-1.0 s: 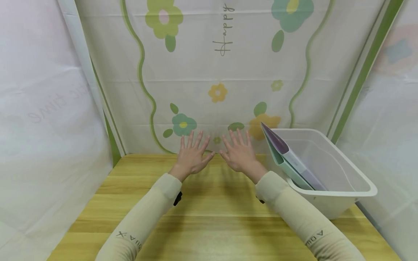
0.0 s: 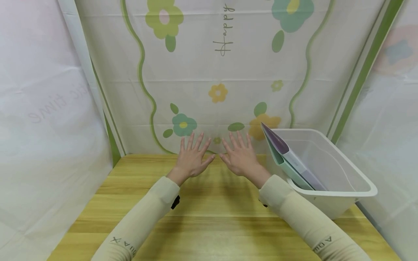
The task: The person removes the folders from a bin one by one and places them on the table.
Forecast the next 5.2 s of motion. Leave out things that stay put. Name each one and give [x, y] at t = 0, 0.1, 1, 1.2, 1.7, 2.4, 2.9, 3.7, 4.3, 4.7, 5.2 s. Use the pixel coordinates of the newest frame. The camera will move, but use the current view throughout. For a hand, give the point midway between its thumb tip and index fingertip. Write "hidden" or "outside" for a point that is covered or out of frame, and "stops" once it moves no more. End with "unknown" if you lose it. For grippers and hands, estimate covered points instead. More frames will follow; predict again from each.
left hand: [212, 148] [213, 148] [212, 150] [212, 151] [212, 153] [211, 156] [212, 157] [213, 158] [215, 158] [219, 158] [224, 156]
right hand: [221, 147] [221, 148] [223, 152] [223, 153] [225, 156] [225, 161] [227, 165] [231, 172] [237, 177] [244, 182] [260, 188]

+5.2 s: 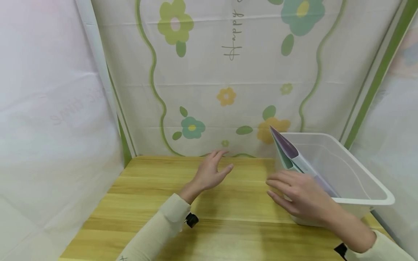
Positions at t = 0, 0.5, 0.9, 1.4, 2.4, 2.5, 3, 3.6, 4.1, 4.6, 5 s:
purple folder: [304, 164] [304, 164] [304, 164] [304, 164] [304, 164] [304, 164] [304, 164] [304, 164] [304, 164] [307, 162] [312, 161]
left hand: [231, 159] [237, 156] [243, 156] [253, 154] [277, 153] [279, 154] unknown
right hand: [268, 191] [299, 176] [314, 173] [328, 188] [346, 208] [348, 209] stops

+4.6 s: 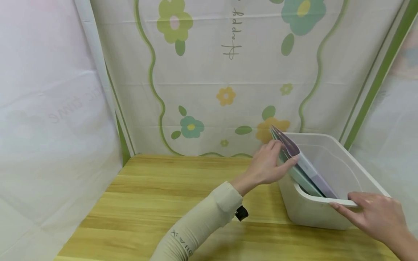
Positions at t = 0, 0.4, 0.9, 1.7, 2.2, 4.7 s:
purple folder: [305, 163] [310, 162] [316, 161] [323, 161] [323, 162] hidden
left hand: [294, 153] [300, 154] [308, 146] [317, 138] [320, 140] unknown

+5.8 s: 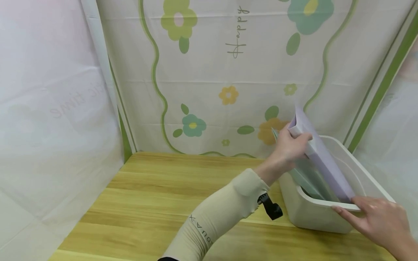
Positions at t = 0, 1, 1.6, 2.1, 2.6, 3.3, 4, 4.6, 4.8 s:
purple folder: hidden [312, 145] [305, 140] [298, 139] [294, 138] [285, 143] [277, 147] [272, 149] [270, 150]

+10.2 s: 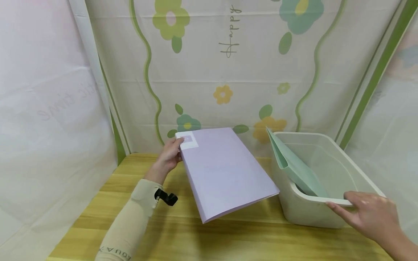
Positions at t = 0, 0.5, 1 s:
purple folder: [223, 170] [229, 172] [233, 175]
left hand: [184, 139] [191, 139] [198, 140]

